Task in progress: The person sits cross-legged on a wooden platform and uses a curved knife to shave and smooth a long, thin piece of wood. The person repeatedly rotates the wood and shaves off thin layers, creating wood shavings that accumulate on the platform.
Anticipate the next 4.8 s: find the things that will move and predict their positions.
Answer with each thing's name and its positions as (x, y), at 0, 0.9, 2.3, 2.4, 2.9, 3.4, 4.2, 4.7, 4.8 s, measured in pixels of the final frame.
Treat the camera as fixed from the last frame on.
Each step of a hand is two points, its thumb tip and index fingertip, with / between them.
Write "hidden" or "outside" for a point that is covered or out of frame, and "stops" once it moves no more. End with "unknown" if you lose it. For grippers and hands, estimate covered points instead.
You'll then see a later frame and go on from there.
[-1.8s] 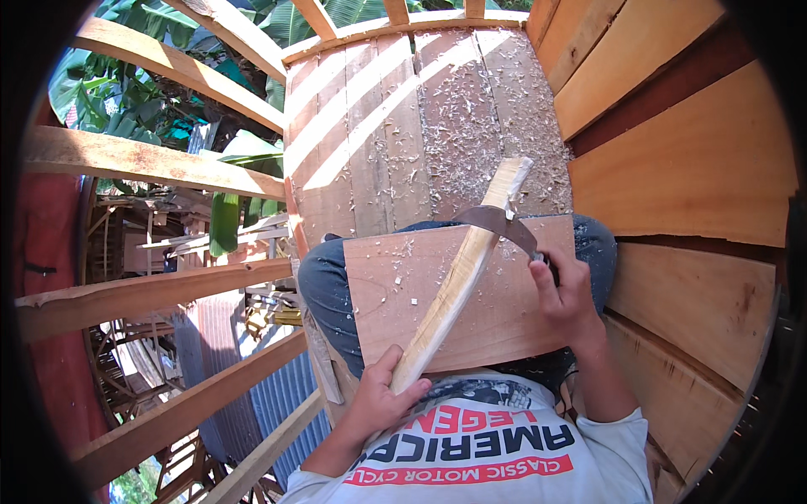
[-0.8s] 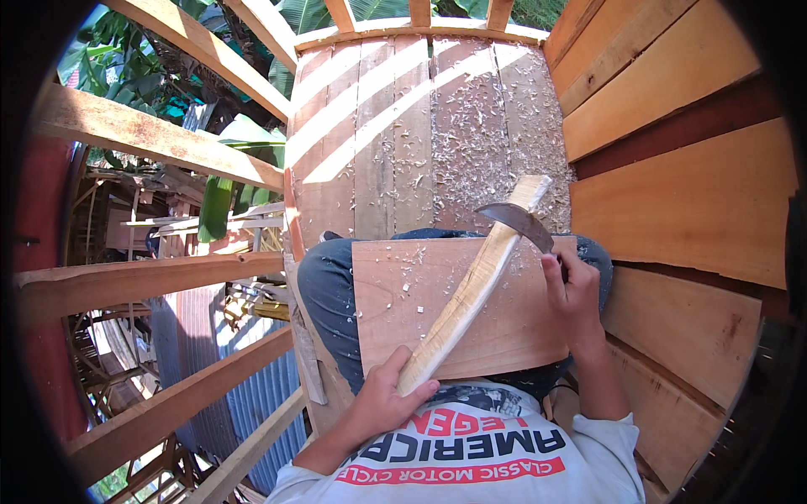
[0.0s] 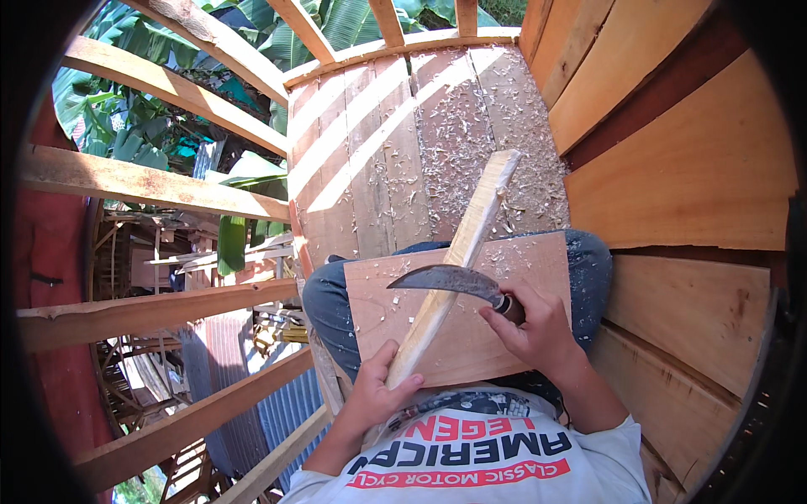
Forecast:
long pale wooden stick: (455, 268) (475, 283) (470, 264) (477, 269) (468, 261) (478, 267) (473, 265) (478, 268) (489, 272)
curved knife: (464, 281) (504, 275) (565, 225) (505, 267) (606, 209) (550, 228) (609, 218) (555, 224) (563, 229)
left hand: (423, 377)/(406, 365) (427, 377)/(406, 364) (429, 365)/(415, 358) (431, 366)/(415, 358) (429, 366)/(414, 359) (431, 367)/(416, 358) stops
right hand: (493, 313)/(504, 297) (529, 316)/(519, 322) (567, 276)/(559, 284) (543, 297)/(538, 307) (574, 263)/(574, 271) (541, 290)/(538, 300) (568, 270)/(566, 277) (553, 275)/(547, 288) (552, 277)/(546, 288)

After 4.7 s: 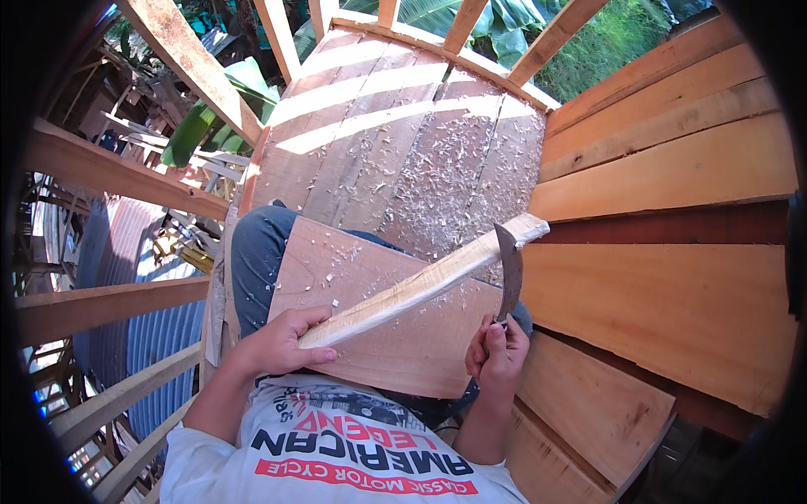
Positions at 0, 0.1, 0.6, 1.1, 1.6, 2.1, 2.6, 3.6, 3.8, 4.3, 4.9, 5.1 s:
long pale wooden stick: (422, 285) (430, 293) (418, 274) (416, 279) (421, 291) (434, 306) (427, 280) (423, 293) (427, 290) stops
curved knife: (511, 281) (515, 289) (586, 303) (471, 287) (459, 290) (532, 290) (530, 275) (519, 280) (523, 278) (528, 292) (524, 272) (524, 273)
left hand: (338, 360)/(325, 341) (343, 361)/(329, 342) (333, 348)/(342, 333) (334, 348)/(339, 332) (337, 357)/(331, 343) (344, 357)/(342, 343) (341, 342)/(342, 341) (344, 349)/(340, 340) (342, 346)/(343, 337) (341, 343)/(341, 342) (344, 345)/(344, 337) (341, 345)/(345, 335)
right hand: (490, 323)/(476, 331) (487, 325)/(474, 331) (532, 322)/(525, 327) (466, 325)/(465, 332) (480, 315)/(474, 322) (503, 318)/(498, 321) (496, 314)/(487, 323) (492, 314)/(487, 329) (501, 308)/(493, 323) (503, 326)/(495, 336) (494, 314)/(487, 323) (503, 308)/(497, 322)

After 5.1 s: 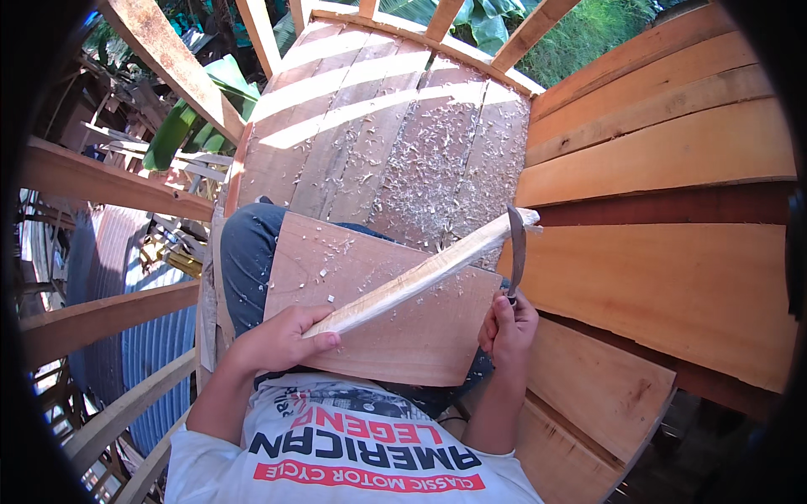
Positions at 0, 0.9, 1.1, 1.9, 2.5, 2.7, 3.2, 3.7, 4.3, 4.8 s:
long pale wooden stick: (421, 276) (422, 278) (419, 272) (392, 271) (374, 293) (354, 256) (379, 319) (354, 223) (350, 239) (374, 291)
curved knife: (518, 257) (461, 285) (474, 275) (403, 296) (512, 281) (381, 304) (581, 212) (367, 271) (401, 279) (525, 218)
left hand: (340, 340)/(342, 330) (340, 340)/(341, 334) (337, 339)/(339, 333) (305, 375)/(295, 368) (301, 396)/(299, 389) (297, 373)/(289, 359) (310, 408)/(308, 390) (303, 340)/(281, 312) (305, 352)/(279, 325) (313, 379)/(286, 355)
right hand: (498, 293)/(493, 307) (447, 326)/(458, 324) (452, 307)/(459, 308) (402, 316)/(442, 322) (486, 295)/(486, 317) (386, 322)/(427, 326) (556, 217)/(548, 256) (374, 295)/(424, 302) (403, 296)/(445, 307) (506, 229)/(510, 266)

